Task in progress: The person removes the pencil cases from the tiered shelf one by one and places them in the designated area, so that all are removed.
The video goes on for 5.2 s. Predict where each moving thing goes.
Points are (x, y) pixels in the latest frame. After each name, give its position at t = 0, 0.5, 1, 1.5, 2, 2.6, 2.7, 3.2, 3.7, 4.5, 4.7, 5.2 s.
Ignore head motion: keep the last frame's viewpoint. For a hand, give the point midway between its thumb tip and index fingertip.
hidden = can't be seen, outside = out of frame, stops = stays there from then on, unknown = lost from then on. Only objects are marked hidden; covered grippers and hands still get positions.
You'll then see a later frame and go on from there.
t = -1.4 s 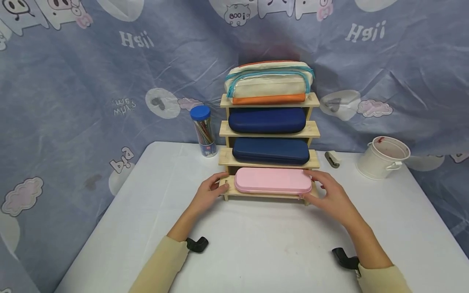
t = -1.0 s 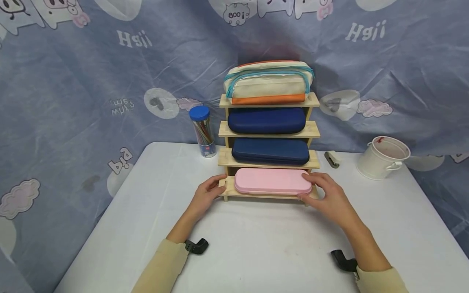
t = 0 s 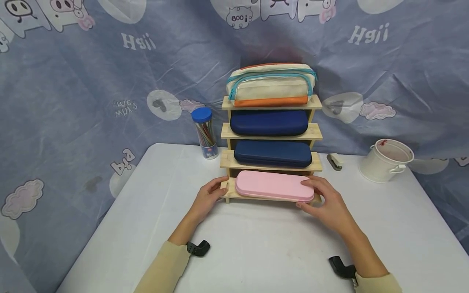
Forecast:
pink hard pencil case: (275, 186) (282, 187) (297, 188) (316, 190) (333, 191) (346, 194) (350, 195) (368, 196) (371, 195) (361, 200) stops
right hand: (305, 194) (313, 197) (330, 198) (349, 200) (367, 201) (385, 204) (389, 205) (408, 208) (410, 207) (390, 213) (390, 211) (375, 203)

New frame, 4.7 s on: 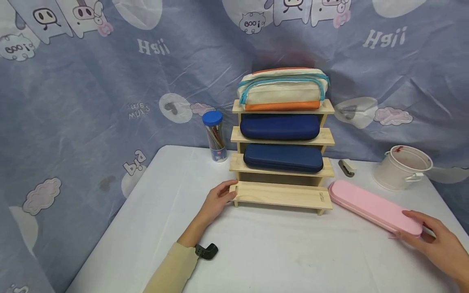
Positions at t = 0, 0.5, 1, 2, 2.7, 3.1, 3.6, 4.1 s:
right hand: (407, 221) (390, 212) (376, 196) (348, 181) (334, 173) (328, 169) (320, 163) (317, 164)

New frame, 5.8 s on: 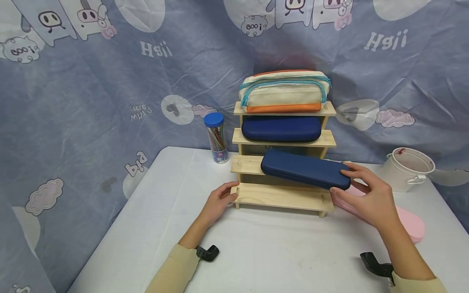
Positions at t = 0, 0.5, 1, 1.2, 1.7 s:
flat dark blue hard pencil case: (306, 168) (318, 177) (328, 182) (331, 186) (346, 197)
right hand: (343, 182) (357, 191) (368, 199) (373, 202) (390, 218)

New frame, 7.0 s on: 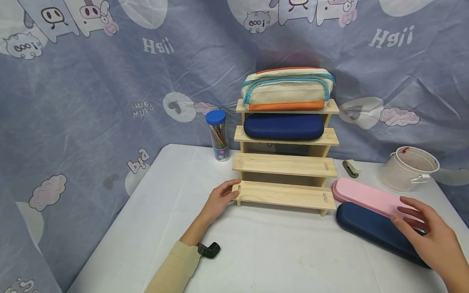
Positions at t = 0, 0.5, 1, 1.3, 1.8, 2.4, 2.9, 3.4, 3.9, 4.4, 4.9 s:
right hand: (401, 206) (375, 194) (357, 186) (351, 180) (343, 171) (335, 166) stops

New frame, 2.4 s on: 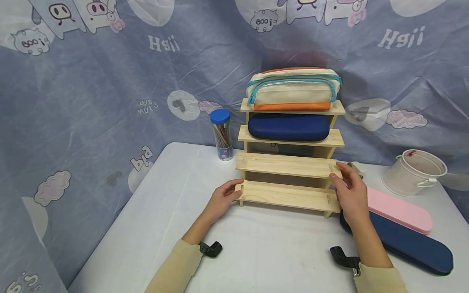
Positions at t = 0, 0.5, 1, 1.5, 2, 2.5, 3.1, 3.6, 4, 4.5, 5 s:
cream and orange fabric pencil pouch: (293, 89) (293, 89) (293, 89) (293, 89) (293, 89) (293, 89) (293, 89) (293, 89) (280, 242) (280, 247) (281, 250)
left hand: (248, 186) (248, 186) (248, 186) (248, 187) (251, 193) (249, 194) (247, 201) (250, 209) (250, 209) (249, 212) (250, 221)

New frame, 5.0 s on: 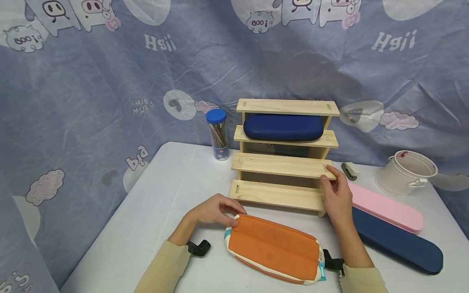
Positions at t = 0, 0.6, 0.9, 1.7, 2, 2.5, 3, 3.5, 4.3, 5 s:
cream and orange fabric pencil pouch: (275, 249) (269, 248) (268, 244) (253, 220) (247, 214) (233, 201) (223, 192) (210, 184) (193, 168) (190, 174)
left hand: (245, 221) (243, 214) (241, 211) (224, 191) (217, 187) (203, 180) (192, 174) (179, 171) (160, 163) (162, 168)

